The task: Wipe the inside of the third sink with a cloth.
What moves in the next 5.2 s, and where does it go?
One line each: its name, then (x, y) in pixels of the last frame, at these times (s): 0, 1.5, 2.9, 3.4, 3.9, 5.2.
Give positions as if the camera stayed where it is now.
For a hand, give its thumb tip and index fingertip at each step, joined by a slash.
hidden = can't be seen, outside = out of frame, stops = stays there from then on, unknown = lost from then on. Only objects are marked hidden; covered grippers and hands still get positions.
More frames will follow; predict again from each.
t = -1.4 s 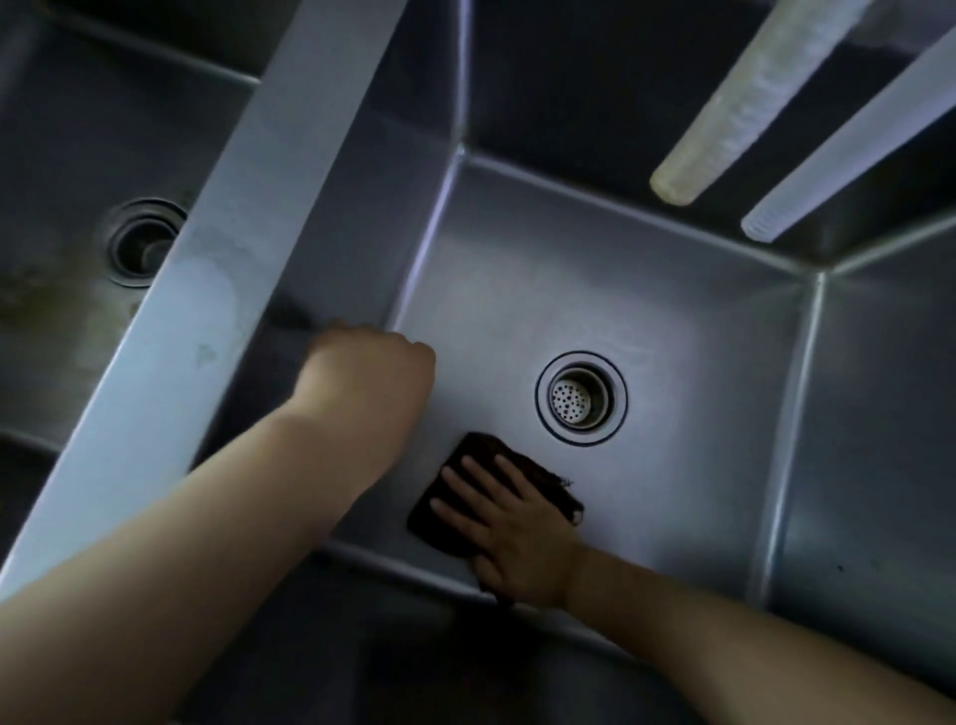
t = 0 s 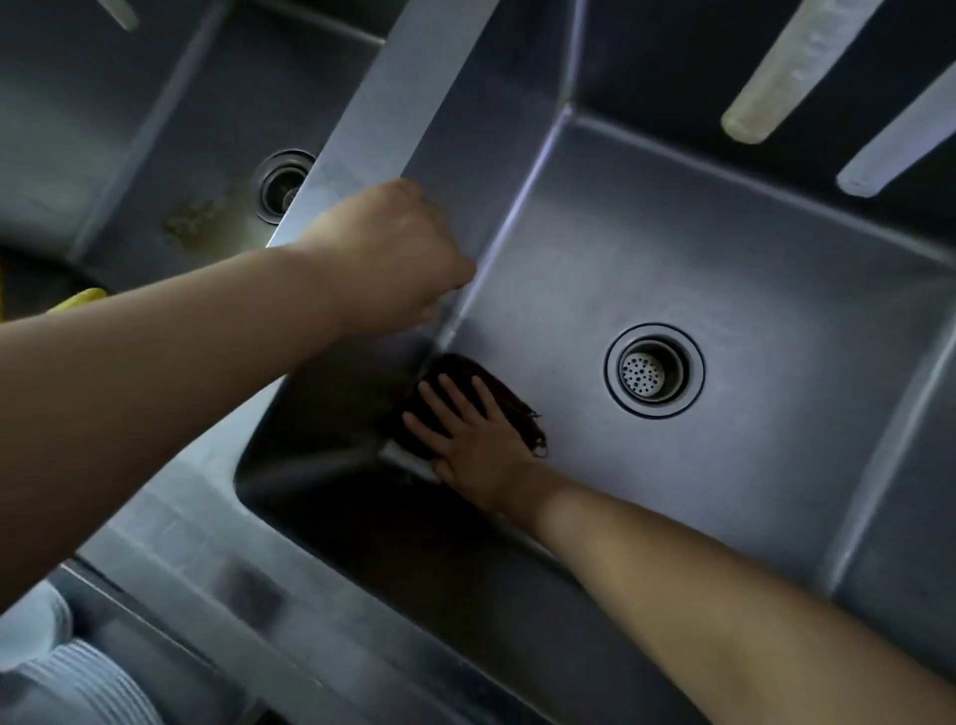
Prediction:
dark brown cloth: (466, 419) (487, 393) (567, 485) (722, 492) (696, 528) (763, 435)
left hand: (418, 293)/(423, 293) (452, 317)/(428, 278) (505, 371)/(509, 354) (500, 403)/(554, 356) (505, 418)/(558, 370) (508, 432)/(562, 368)
right hand: (430, 457)/(407, 412) (451, 434)/(440, 385) (546, 537)/(530, 478) (653, 514)/(694, 447) (677, 583)/(665, 508) (714, 417)/(767, 383)

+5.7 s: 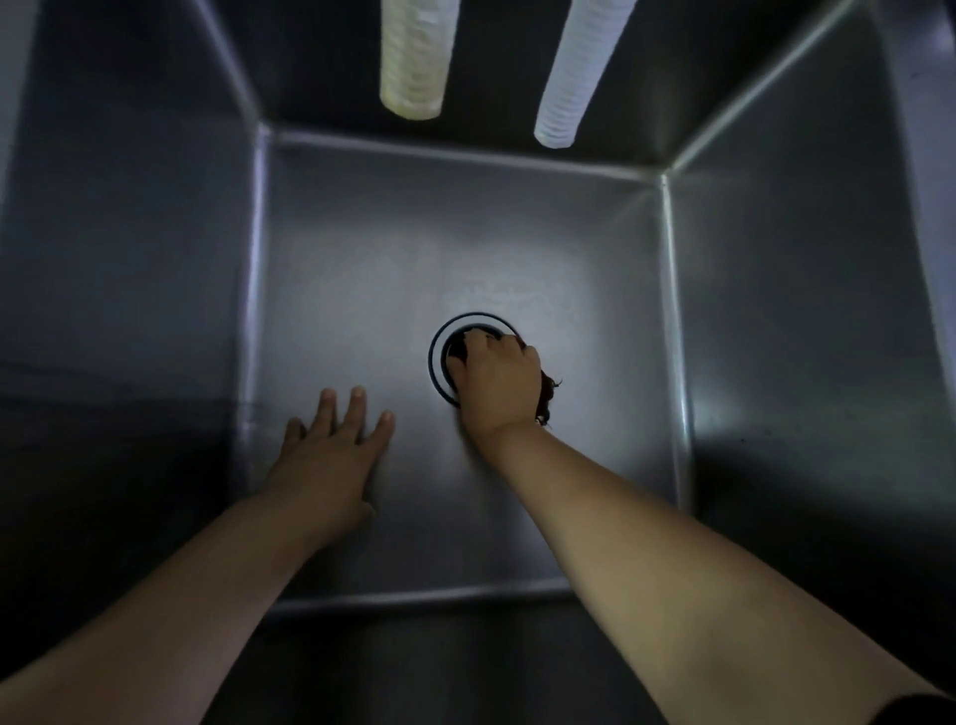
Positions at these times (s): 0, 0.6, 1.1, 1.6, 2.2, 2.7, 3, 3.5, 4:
dark brown cloth: (500, 368) (498, 355) (502, 341) (493, 355) (475, 370) (489, 352) (477, 356) (481, 369) (476, 360)
left hand: (371, 502)/(391, 401) (409, 419)/(438, 354) (416, 431)/(453, 352) (410, 427)/(450, 354) (411, 426)/(451, 356) (417, 429)/(451, 357) (426, 432)/(451, 354) (427, 433)/(453, 343) (426, 433)/(444, 338)
right hand: (460, 352)/(473, 345) (485, 394)/(469, 377) (474, 373)/(456, 347) (509, 378)/(506, 367) (477, 375)/(461, 369) (466, 379)/(468, 367) (457, 375)/(471, 373) (482, 349)/(458, 344) (462, 365)/(460, 361)

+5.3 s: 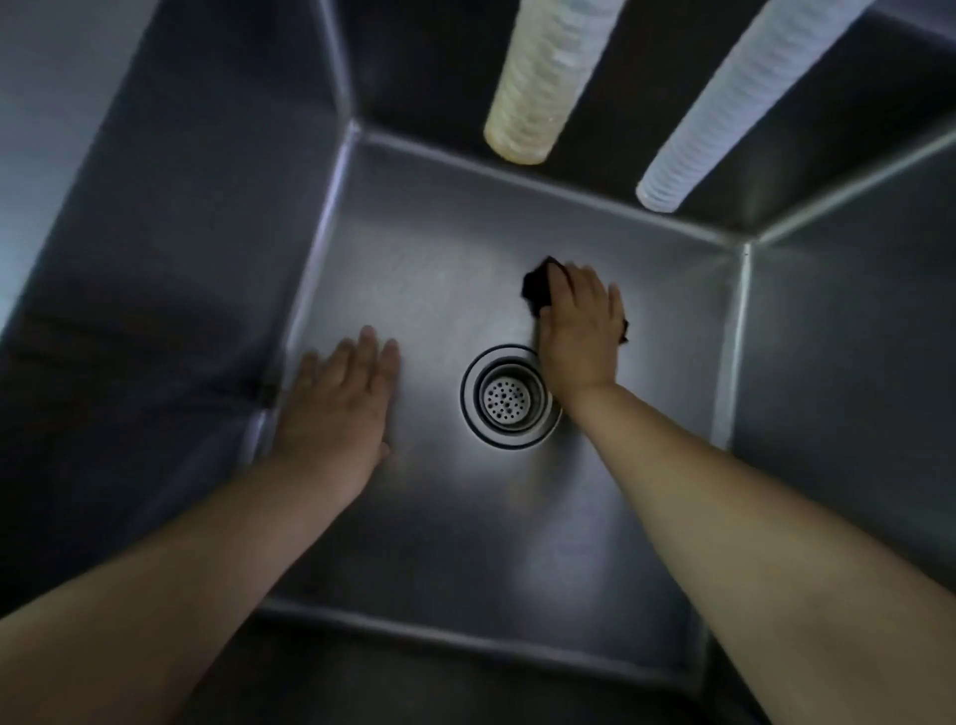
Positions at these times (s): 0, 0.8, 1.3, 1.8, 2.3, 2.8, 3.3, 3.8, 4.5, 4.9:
dark brown cloth: (565, 296) (507, 378) (466, 329) (403, 265) (653, 385) (420, 468) (549, 300) (599, 264) (401, 319) (582, 265)
left hand: (391, 434)/(391, 329) (341, 441)/(329, 395) (355, 430)/(336, 388) (353, 438)/(334, 392) (365, 431)/(344, 394) (354, 443)/(341, 414) (350, 446)/(323, 423) (358, 438)/(335, 408) (345, 434)/(328, 397) (350, 445)/(332, 401)
right hand: (550, 313)/(556, 268) (535, 384)/(511, 347) (437, 353)/(432, 314) (366, 298)/(351, 242) (609, 397)/(623, 343) (374, 520)/(345, 458) (507, 323)/(515, 266) (555, 237)/(619, 212) (362, 363)/(346, 294) (537, 286)/(547, 226)

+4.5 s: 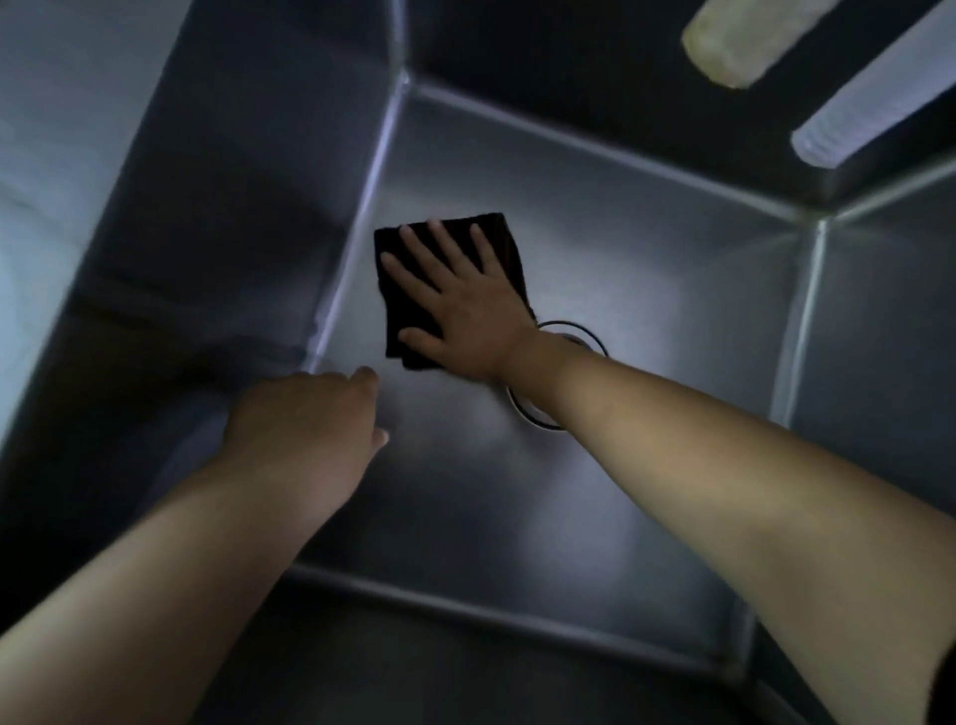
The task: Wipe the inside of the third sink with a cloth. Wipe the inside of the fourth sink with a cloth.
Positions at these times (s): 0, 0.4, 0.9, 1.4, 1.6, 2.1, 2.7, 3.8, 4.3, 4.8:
dark brown cloth: (450, 288) (643, 238) (645, 449) (422, 508) (466, 534) (728, 400) (621, 547) (815, 710) hidden hidden
left hand: (397, 406)/(378, 368) (400, 418)/(381, 371) (405, 414)/(387, 386) (389, 411)/(369, 392) (385, 416)/(361, 395) (389, 414)/(357, 400) (406, 406)/(390, 384) (449, 697)/(462, 505) unknown
right hand: (408, 333)/(393, 260) (592, 259)/(606, 194) (588, 473)/(615, 402) (378, 564)/(357, 490) (449, 593)/(415, 537) (679, 409)/(708, 348) (569, 503)/(656, 507) (799, 706)/(761, 598) unknown

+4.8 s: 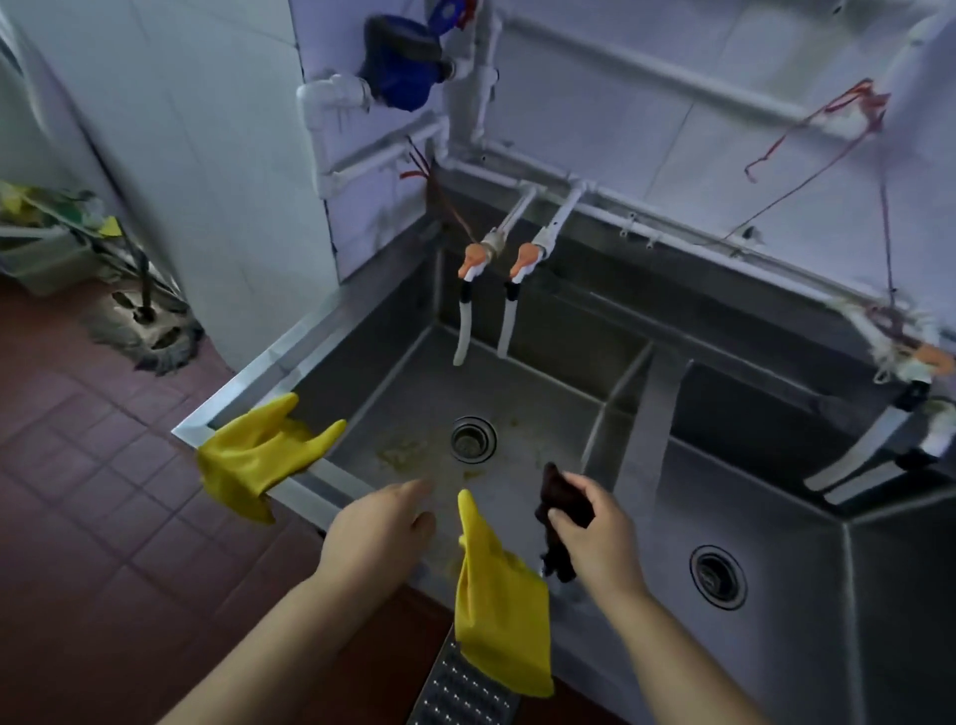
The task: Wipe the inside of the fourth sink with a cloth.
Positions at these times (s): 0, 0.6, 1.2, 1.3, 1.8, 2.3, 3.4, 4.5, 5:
dark brown cloth: (562, 517) (524, 488) (505, 519) (506, 517) (560, 430) (526, 476) (511, 442) (436, 400) (501, 398)
left hand: (429, 502)/(425, 486) (436, 445)/(438, 423) (451, 451)/(452, 442) (454, 452)/(455, 445) (451, 441)/(460, 418) (447, 437)/(454, 407) (451, 431)/(443, 404) (397, 401)/(401, 376) (397, 409)/(400, 383)
right hand: (550, 507)/(559, 473) (521, 487)/(527, 463) (494, 513)/(509, 502) (499, 502)/(514, 490) (536, 426)/(553, 406) (491, 483)/(513, 450) (482, 441)/(496, 418) (407, 402)/(422, 378) (474, 396)/(493, 376)

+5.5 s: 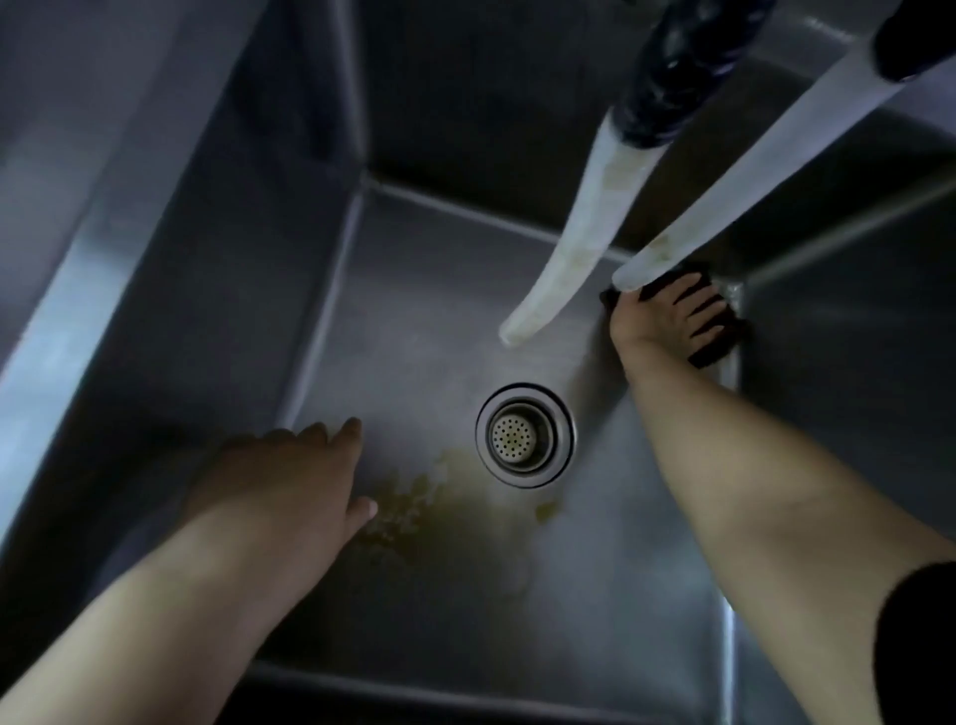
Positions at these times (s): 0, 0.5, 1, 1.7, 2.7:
dark brown cloth: (675, 314) (497, 275) (410, 249) (464, 589) (557, 541)
left hand: (391, 474)/(378, 387) (382, 475)/(367, 388) (368, 473)/(352, 389) (367, 473)/(343, 430) (367, 479)/(345, 439)
right hand: (636, 285)/(696, 281) (447, 250)/(506, 220) (355, 266)/(369, 203) (460, 665)/(406, 606) (515, 594)/(510, 511)

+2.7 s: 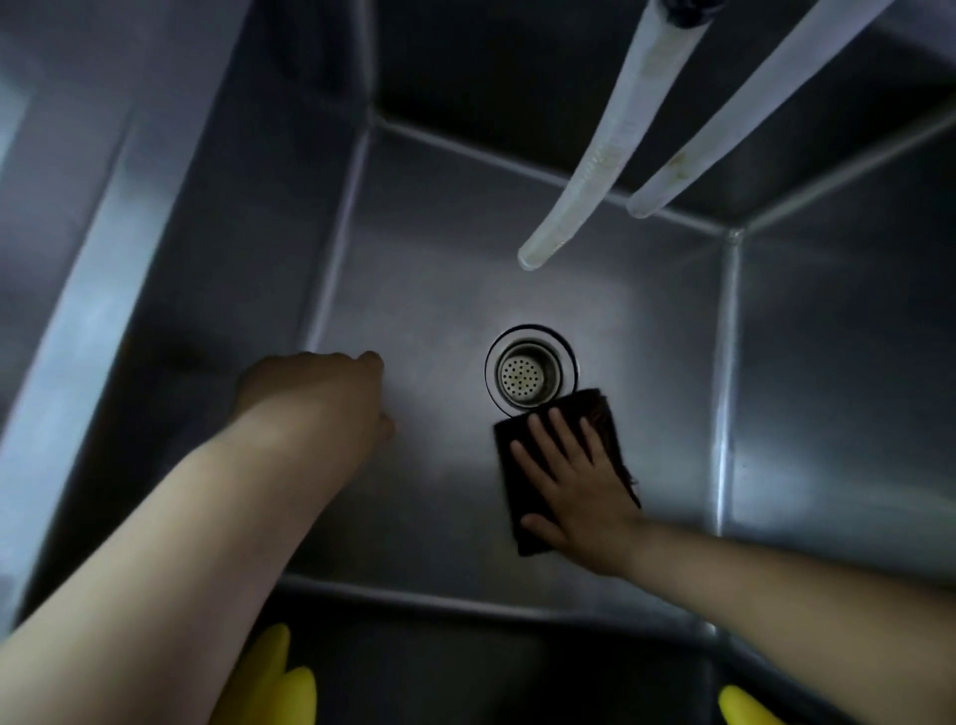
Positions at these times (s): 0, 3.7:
dark brown cloth: (565, 468) (357, 477)
right hand: (525, 514)/(520, 442) (347, 546)/(293, 493)

